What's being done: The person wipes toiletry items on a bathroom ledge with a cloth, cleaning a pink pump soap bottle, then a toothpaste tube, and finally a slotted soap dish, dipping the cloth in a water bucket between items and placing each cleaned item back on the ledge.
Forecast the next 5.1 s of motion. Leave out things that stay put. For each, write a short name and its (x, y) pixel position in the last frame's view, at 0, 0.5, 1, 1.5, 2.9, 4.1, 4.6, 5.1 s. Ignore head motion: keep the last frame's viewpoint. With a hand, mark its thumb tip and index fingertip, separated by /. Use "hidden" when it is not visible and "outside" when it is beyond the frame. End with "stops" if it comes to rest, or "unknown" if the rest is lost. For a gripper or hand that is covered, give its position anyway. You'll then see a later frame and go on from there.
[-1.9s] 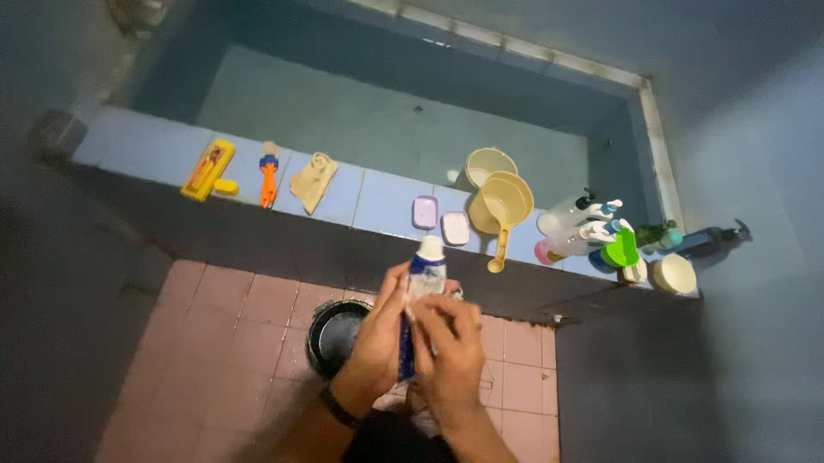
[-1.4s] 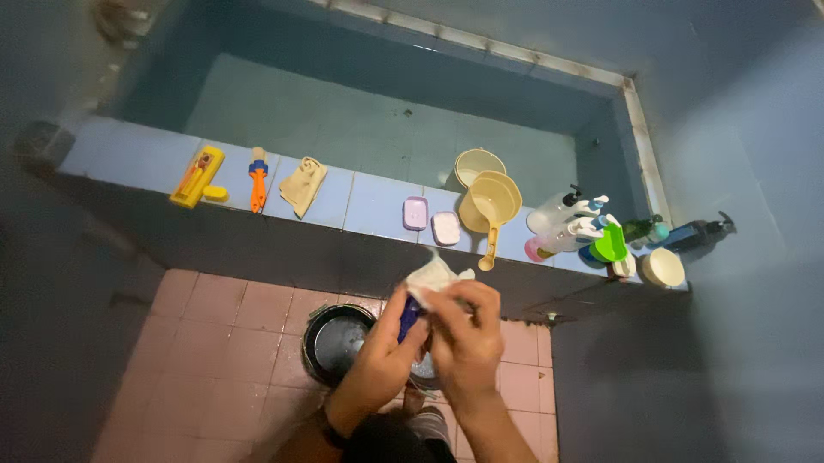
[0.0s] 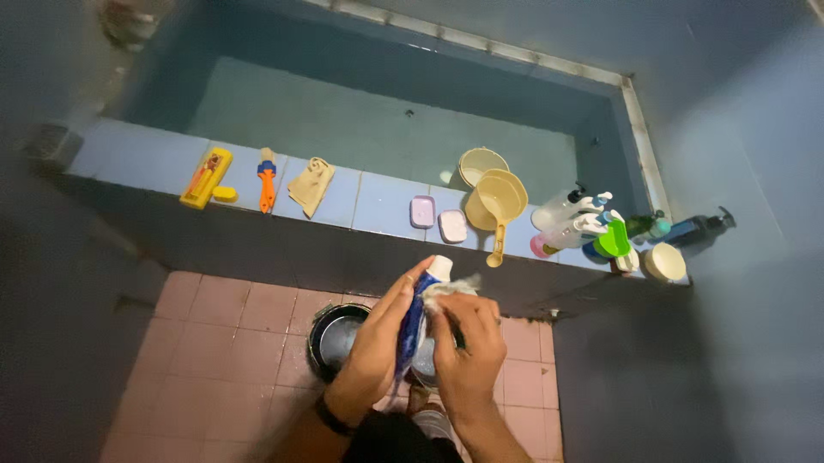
blue and white toothpaste tube: (415, 319) (411, 329) (390, 284) (377, 275) (420, 330) (405, 322) (403, 283) (392, 278)
small white cloth: (449, 291) (439, 275) (407, 279) (390, 314) (453, 275) (407, 276) (410, 318) (398, 338)
left hand: (404, 282)/(431, 260) (400, 286)/(425, 272) (365, 252)/(405, 243) (346, 245)/(389, 236) (424, 292)/(434, 273) (386, 267)/(433, 269) (403, 257)/(413, 251) (370, 238)/(406, 241)
right hand: (428, 324)/(429, 311) (420, 321)/(418, 297) (389, 340)/(387, 304) (400, 365)/(376, 326) (450, 278)/(449, 271) (412, 303)/(415, 289) (408, 333)/(412, 320) (401, 353)/(402, 343)

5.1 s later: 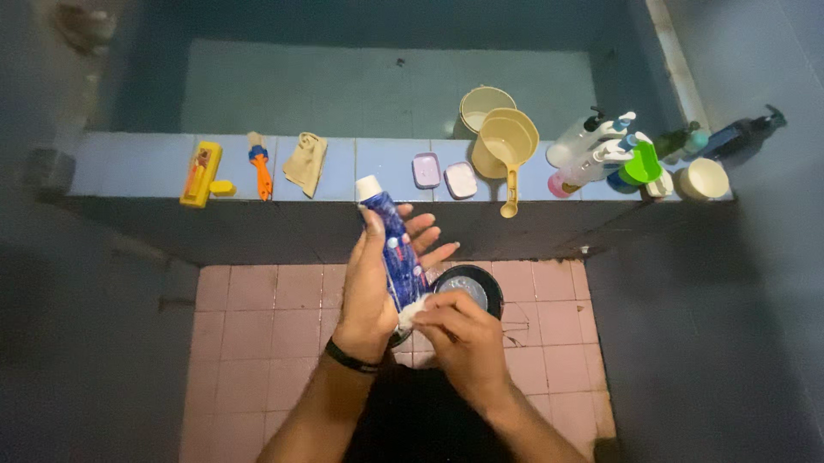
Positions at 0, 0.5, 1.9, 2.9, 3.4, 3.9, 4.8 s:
blue and white toothpaste tube: (397, 251) (397, 249) (407, 252) (416, 267) (416, 264) (419, 270) (389, 251)
small white cloth: (413, 310) (449, 328) (478, 279) (420, 296) (415, 294) (418, 288) (410, 315)
left hand: (365, 214)/(405, 210) (412, 227)/(418, 221) (421, 254)/(421, 220) (384, 243)/(446, 254) (390, 246)/(452, 252) (391, 252)/(435, 247) (358, 230)/(398, 212)
right hand: (418, 324)/(418, 315) (446, 304)/(432, 297) (480, 292)/(485, 262) (418, 316)/(415, 303) (416, 311)/(415, 293) (421, 304)/(421, 292) (423, 328)/(415, 315)

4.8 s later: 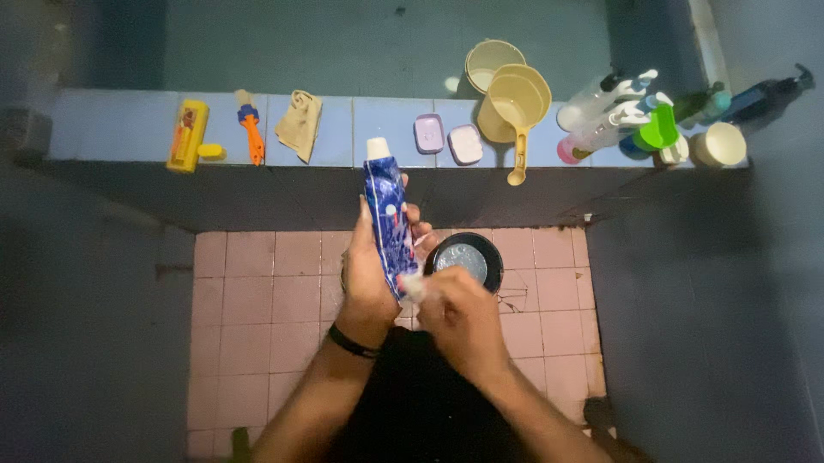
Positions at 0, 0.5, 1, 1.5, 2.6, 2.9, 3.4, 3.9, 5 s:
blue and white toothpaste tube: (391, 221) (402, 241) (413, 248) (430, 270) (443, 301) (443, 309) (437, 301) (415, 274) (422, 286)
small white cloth: (413, 287) (448, 285) (428, 262) (436, 247) (489, 258) (491, 255) (480, 260) (488, 244) (430, 279)
left hand: (358, 199)/(400, 180) (391, 215)/(406, 195) (395, 216)/(416, 205) (409, 234)/(454, 229) (475, 308)/(472, 305) (479, 293)/(472, 306) (461, 281)/(477, 269) (431, 251)/(444, 229) (396, 228)/(442, 248)
right hand: (426, 300)/(418, 288) (459, 279)/(449, 264) (432, 276)/(431, 261) (440, 260)/(441, 243) (468, 275)/(460, 242) (469, 271)/(463, 243) (493, 233)/(470, 219) (489, 253)/(494, 226) (432, 301)/(429, 289)

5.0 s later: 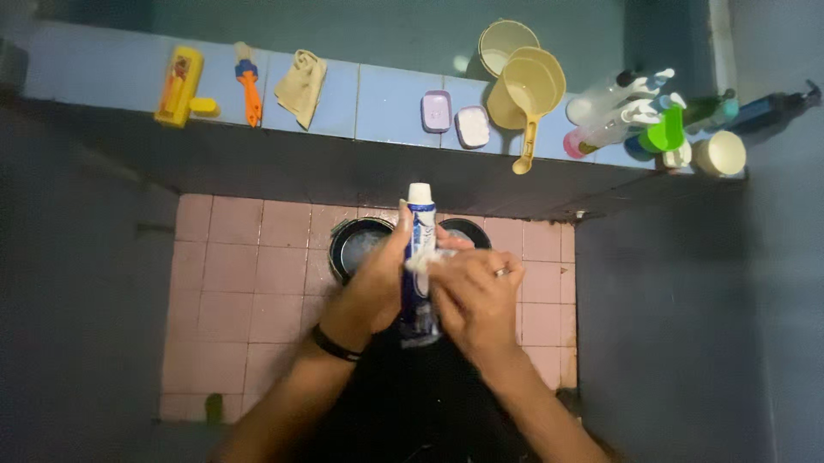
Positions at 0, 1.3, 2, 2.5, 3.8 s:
blue and white toothpaste tube: (420, 268) (434, 273) (402, 344) (450, 243) (473, 223)
small white cloth: (429, 261) (496, 228) (439, 257) (460, 230) (485, 204)
left hand: (398, 205)/(444, 230) (449, 284)/(462, 262) (451, 287)/(469, 274) (461, 232)/(459, 171) (480, 229)/(469, 162)
right hand: (429, 283)/(428, 271) (500, 247)/(496, 233) (468, 272)/(459, 267) (474, 227)/(468, 211) (494, 210)/(488, 199)

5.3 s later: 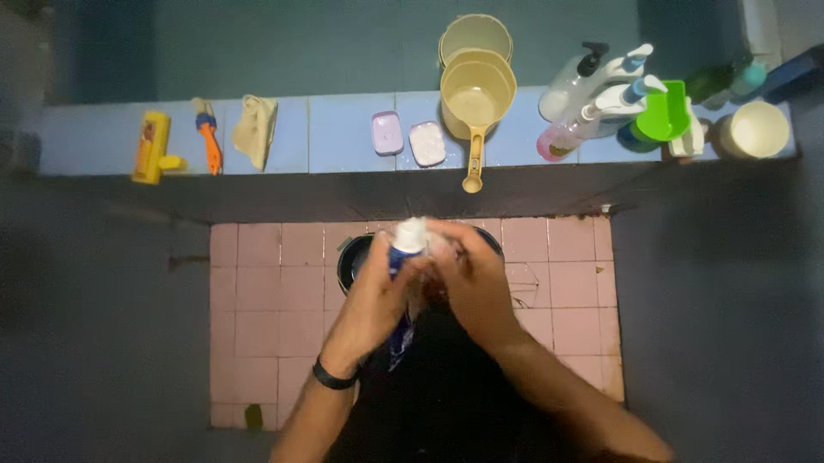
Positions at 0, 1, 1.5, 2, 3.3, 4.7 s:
blue and white toothpaste tube: (406, 283) (373, 256) (393, 235) (359, 231) (394, 243) (408, 290)
small white cloth: (438, 244) (408, 327) (425, 292) (457, 239) (412, 262) (424, 234)
left hand: (421, 258)/(412, 249) (331, 205)/(369, 204) (409, 237)/(409, 208) (360, 219)/(360, 189) (368, 228)/(416, 209) (393, 258)/(427, 221)
right hand: (437, 242)/(427, 230) (383, 305)/(382, 308) (401, 280)/(401, 302) (450, 248)/(457, 206) (424, 271)/(414, 258) (436, 249)/(435, 235)

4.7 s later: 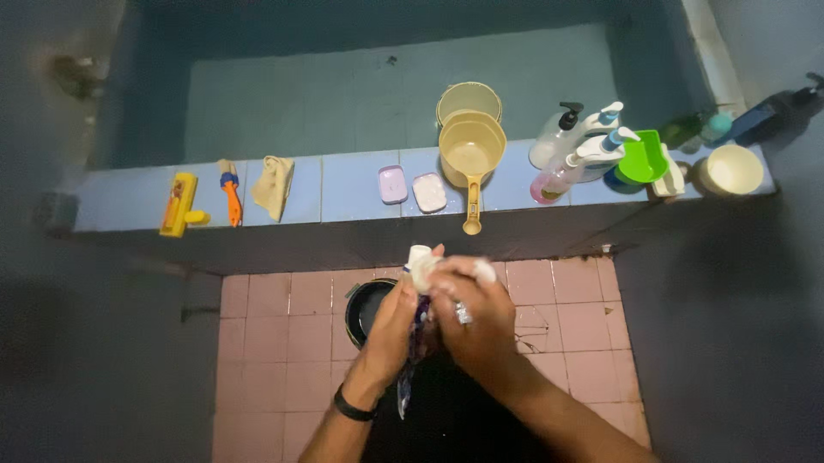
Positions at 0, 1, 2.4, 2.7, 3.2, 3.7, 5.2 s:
blue and white toothpaste tube: (416, 325) (364, 274) (390, 270) (372, 261) (352, 274) (362, 266) (387, 287)
small white cloth: (429, 271) (401, 306) (429, 303) (410, 318) (411, 301) (404, 317) (409, 313)
left hand: (401, 294)/(431, 261) (335, 246)/(360, 241) (413, 265)/(408, 248) (386, 258)/(388, 235) (350, 261)/(358, 235) (364, 261)/(373, 234) (363, 275)/(405, 252)
right hand: (440, 285)/(439, 271) (400, 330)/(402, 317) (421, 314)/(421, 286) (414, 325)/(416, 310) (411, 331)/(412, 313) stops

